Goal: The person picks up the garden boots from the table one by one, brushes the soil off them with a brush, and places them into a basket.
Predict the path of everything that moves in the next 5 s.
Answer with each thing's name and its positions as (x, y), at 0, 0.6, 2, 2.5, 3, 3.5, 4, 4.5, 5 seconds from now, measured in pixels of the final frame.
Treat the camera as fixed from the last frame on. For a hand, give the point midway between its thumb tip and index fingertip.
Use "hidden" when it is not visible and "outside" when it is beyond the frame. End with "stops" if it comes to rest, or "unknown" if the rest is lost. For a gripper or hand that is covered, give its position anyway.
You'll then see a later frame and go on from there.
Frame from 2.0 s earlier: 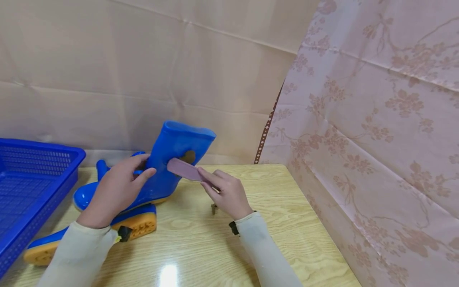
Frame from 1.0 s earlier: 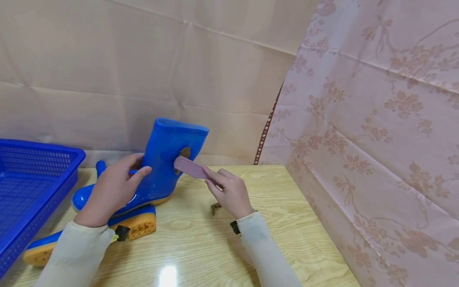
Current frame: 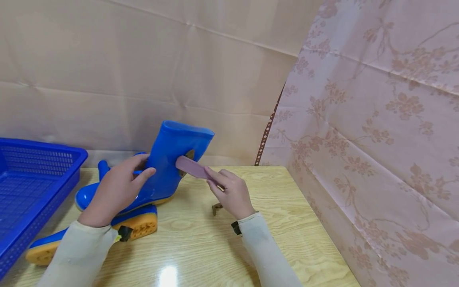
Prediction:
pink cleaning brush: (199, 171) (197, 172) (200, 174) (192, 174) (200, 173) (213, 162) (227, 158) stops
brown soil clump: (188, 157) (187, 188) (194, 191) stops
right hand: (206, 175) (204, 176) (207, 177) (201, 178) (206, 176) (216, 176) (227, 174) stops

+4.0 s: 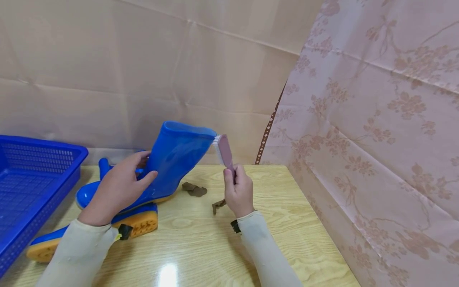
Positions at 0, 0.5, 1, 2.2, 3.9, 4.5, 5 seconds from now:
blue rubber boot with yellow sole: (164, 169) (161, 168) (158, 167) (151, 161) hidden hidden (30, 161)
left hand: (155, 162) (153, 167) (149, 163) (140, 156) unknown

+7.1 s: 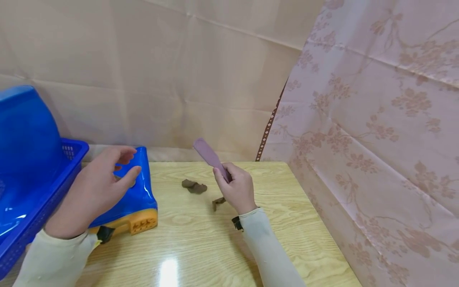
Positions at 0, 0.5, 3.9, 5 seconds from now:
blue rubber boot with yellow sole: (123, 206) (123, 206) hidden (143, 182)

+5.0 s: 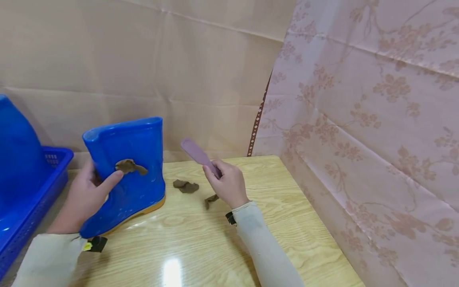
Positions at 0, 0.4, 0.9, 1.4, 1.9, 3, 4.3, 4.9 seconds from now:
blue rubber boot with yellow sole: (125, 187) (125, 188) (125, 182) (137, 190) stops
pink cleaning brush: (202, 156) (200, 159) (200, 159) (199, 159) (199, 156) (192, 163) (164, 175) (164, 176)
brown soil clump: (131, 167) (130, 167) (128, 159) (141, 168) (146, 171) (150, 175) (135, 172) (137, 170)
left hand: (113, 160) (113, 170) (111, 161) (128, 168) (134, 171) (132, 170) (134, 170) (138, 172)
right hand: (206, 168) (205, 170) (205, 170) (205, 169) (205, 166) (203, 171) (175, 180) (176, 181)

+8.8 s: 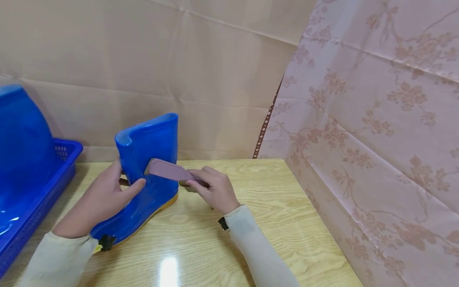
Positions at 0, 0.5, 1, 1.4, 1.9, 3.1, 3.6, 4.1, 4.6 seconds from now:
pink cleaning brush: (179, 173) (179, 173) (178, 174) (181, 174) (187, 174) (188, 176) (205, 176) (183, 176) (186, 176)
brown soil clump: (148, 169) (151, 167) (155, 164) (157, 161) (160, 167) (161, 170) (184, 207) stops
right hand: (187, 180) (187, 179) (186, 180) (188, 179) (195, 179) (197, 181) (212, 179) (196, 182) (194, 184)

